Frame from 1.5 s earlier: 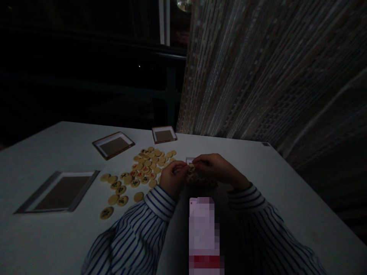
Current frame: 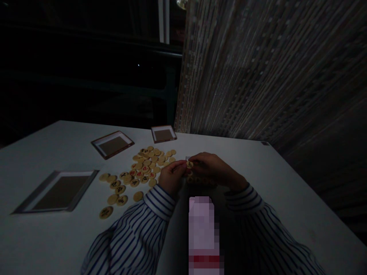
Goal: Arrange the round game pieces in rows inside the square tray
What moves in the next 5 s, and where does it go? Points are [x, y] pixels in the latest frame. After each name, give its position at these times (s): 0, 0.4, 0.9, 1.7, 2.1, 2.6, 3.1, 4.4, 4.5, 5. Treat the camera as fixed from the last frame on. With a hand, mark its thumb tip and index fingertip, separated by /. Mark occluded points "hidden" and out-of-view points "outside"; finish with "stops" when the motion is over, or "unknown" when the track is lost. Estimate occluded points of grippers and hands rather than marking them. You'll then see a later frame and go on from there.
round wooden game piece with black character: [190, 164] [190, 164] [195, 164] [196, 171] [196, 172] stops
left hand: [188, 165]/[187, 163] [189, 166]/[188, 164] [187, 167]/[187, 165] [186, 175]/[189, 170] stops
right hand: [192, 167]/[187, 162] [191, 170]/[188, 163] [195, 168]/[193, 163] [199, 172]/[198, 173] [200, 172]/[199, 174] [200, 175]/[198, 174] [199, 175]/[199, 176] [195, 174]/[194, 174] stops

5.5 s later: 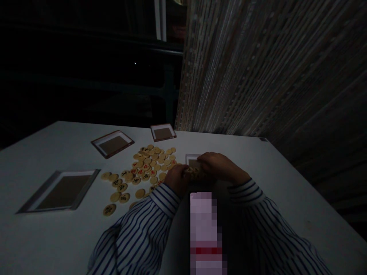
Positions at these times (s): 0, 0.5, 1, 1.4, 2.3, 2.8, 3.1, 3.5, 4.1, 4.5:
left hand: [187, 173]/[188, 167] [190, 180]/[191, 167] [189, 179]/[190, 167] [191, 176]/[190, 165] [168, 163]/[169, 162] [141, 178]/[140, 177] [128, 182]/[129, 178] [98, 181]/[103, 178] [95, 178]/[101, 176] [97, 183]/[104, 180]
right hand: [204, 165]/[198, 162] [216, 182]/[212, 168] [215, 182]/[210, 169] [220, 172]/[218, 170] [227, 168]/[222, 167] [226, 169]/[222, 165] [227, 170]/[222, 164] [224, 172]/[219, 166] [180, 179]/[178, 174] [144, 192]/[147, 187]

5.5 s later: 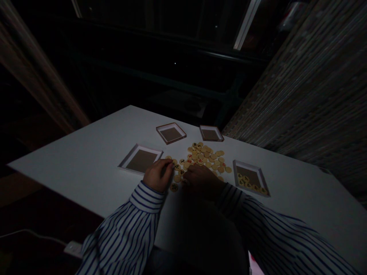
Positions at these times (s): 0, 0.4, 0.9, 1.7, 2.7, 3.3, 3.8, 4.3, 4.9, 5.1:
round wooden game piece with black character: [185, 181] [192, 176] [211, 172] [236, 183] [252, 186] [254, 186] stops
left hand: [172, 164]/[173, 161] [172, 164]/[173, 161] [178, 165]/[178, 161] [223, 186]/[224, 184] [253, 184]/[253, 185] [251, 183]/[252, 183] [253, 185]/[252, 185] stops
right hand: [185, 185]/[187, 180] [192, 179]/[191, 174] [212, 177]/[209, 169] [237, 188]/[233, 179] [256, 191]/[251, 184] [256, 189]/[253, 184] [259, 191]/[254, 184] stops

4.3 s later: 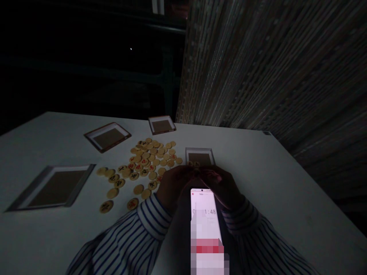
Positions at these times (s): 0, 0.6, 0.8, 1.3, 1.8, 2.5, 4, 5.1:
round wooden game piece with black character: [198, 173] [198, 175] [198, 175] [197, 176] [205, 172] [207, 158] [202, 164] [204, 163]
left hand: [194, 173]/[196, 172] [195, 175]/[195, 173] [196, 175]/[196, 171] [194, 173]/[196, 173] [191, 173]/[193, 172] [188, 174]/[190, 173] stops
right hand: [200, 176]/[198, 170] [202, 176]/[198, 173] [202, 175]/[197, 173] [198, 179]/[195, 171] [208, 173]/[205, 166] [209, 162]/[204, 158] [206, 165]/[205, 167] [210, 161]/[206, 161]

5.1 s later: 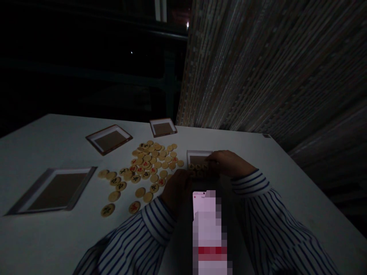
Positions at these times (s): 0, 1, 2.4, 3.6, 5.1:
left hand: [189, 179]/[192, 177] [189, 181]/[194, 177] [116, 160]/[120, 157] [112, 161]/[114, 161] [127, 173]/[132, 168]
right hand: [212, 164]/[207, 164] [223, 181]/[216, 174] [200, 168]/[199, 162] [167, 156]/[162, 150] [159, 186]/[155, 185]

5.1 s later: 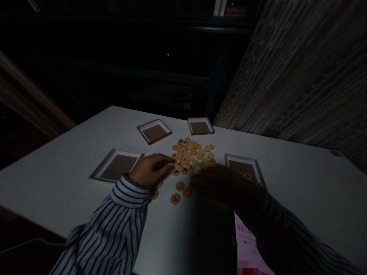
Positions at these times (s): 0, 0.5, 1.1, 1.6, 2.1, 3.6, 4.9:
round wooden game piece with black character: [192, 183] [192, 182] [193, 181] [194, 176] [201, 175] [245, 168] [256, 168]
left hand: [171, 166]/[174, 161] [172, 165]/[174, 161] [172, 166]/[175, 161] [172, 165]/[174, 160] [172, 161]/[173, 158] [256, 171]/[250, 166] [231, 184]/[233, 172]

